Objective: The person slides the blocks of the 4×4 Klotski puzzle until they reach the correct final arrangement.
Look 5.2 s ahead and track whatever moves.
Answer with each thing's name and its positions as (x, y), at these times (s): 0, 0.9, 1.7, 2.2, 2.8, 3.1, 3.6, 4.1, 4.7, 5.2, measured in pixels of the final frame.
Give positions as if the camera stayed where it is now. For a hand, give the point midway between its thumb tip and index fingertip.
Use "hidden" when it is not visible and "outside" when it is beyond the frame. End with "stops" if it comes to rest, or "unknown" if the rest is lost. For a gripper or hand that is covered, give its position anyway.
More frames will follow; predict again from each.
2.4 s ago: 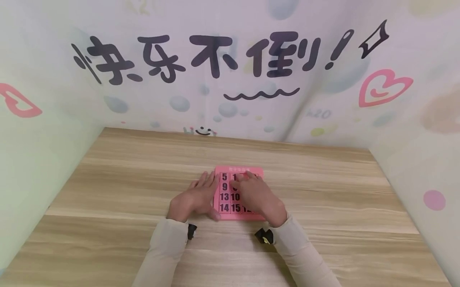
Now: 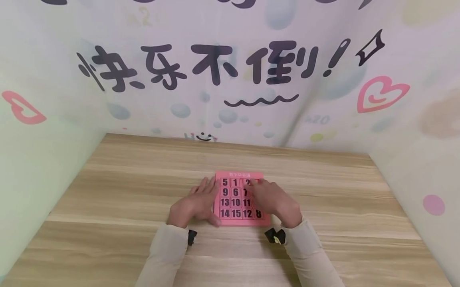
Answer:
pink number 3 tile: hidden hidden hidden (256, 192) (255, 191) (255, 189) (255, 186) stops
right hand: (246, 190) (240, 191) (240, 194) (255, 203) (255, 200) (257, 201) (256, 198) (253, 191) (257, 206) (257, 211)

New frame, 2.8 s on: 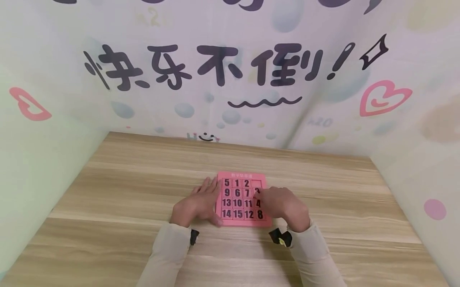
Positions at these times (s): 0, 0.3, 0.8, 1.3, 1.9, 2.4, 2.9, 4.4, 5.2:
pink number 4 tile: (258, 203) (258, 203) (258, 203) (258, 203) (258, 203) (258, 201) (258, 195) stops
right hand: (257, 200) (259, 202) (258, 199) (255, 192) (259, 206) (259, 212) (257, 208) (266, 223) (258, 217)

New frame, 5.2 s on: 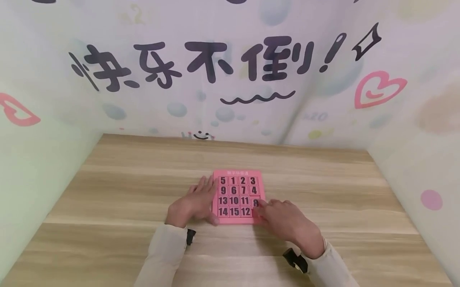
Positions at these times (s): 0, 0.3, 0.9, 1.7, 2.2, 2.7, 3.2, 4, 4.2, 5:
pink number 12 tile: (246, 212) (246, 212) (246, 212) (246, 211) (251, 211) (255, 211) (256, 211) hidden hidden (257, 211)
pink number 15 tile: (234, 212) (234, 212) (234, 212) (234, 212) (234, 212) (234, 212) (234, 212) (234, 212) (235, 212) (245, 212)
right hand: (254, 215) (254, 212) (254, 210) (244, 226) (249, 225) (255, 226) (250, 220) (235, 225) (235, 226) (246, 223)

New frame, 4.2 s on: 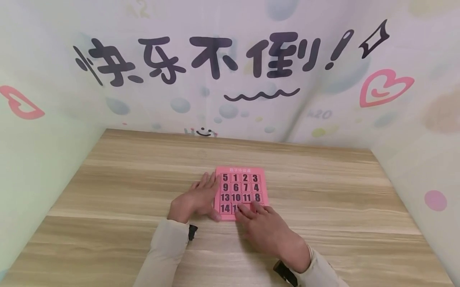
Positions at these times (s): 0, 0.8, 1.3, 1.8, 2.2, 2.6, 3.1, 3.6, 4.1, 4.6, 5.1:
pink number 15 tile: (237, 209) (247, 209) hidden hidden hidden hidden (247, 209) (247, 209) (247, 209) hidden hidden
pink number 14 tile: (225, 208) (225, 208) (225, 208) (225, 209) (227, 209) (229, 209) (233, 210) (235, 209) (236, 209) hidden hidden
right hand: (237, 223) (248, 220) (233, 218) (225, 224) (227, 225) (229, 224) (232, 223) (234, 224) (236, 223) (227, 206) (223, 207)

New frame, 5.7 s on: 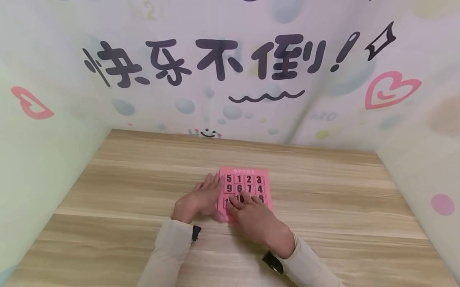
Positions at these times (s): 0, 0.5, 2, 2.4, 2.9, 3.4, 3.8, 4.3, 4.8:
pink number 9 tile: (229, 188) (229, 188) (229, 189) (229, 192) (229, 196) stops

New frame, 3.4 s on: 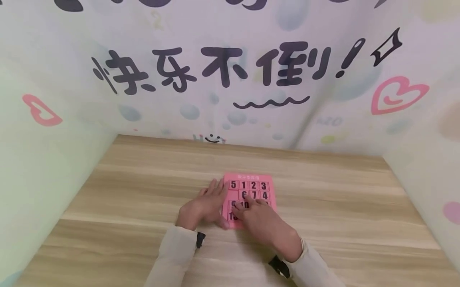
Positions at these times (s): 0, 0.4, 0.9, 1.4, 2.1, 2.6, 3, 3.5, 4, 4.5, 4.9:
pink number 5 tile: (234, 184) (234, 184) (234, 184) (234, 183) (233, 186) (234, 191) stops
right hand: (236, 213) (238, 214) (231, 194) (228, 194) (229, 198) (230, 202) (230, 204) (240, 196) (242, 196) (239, 196) (233, 196)

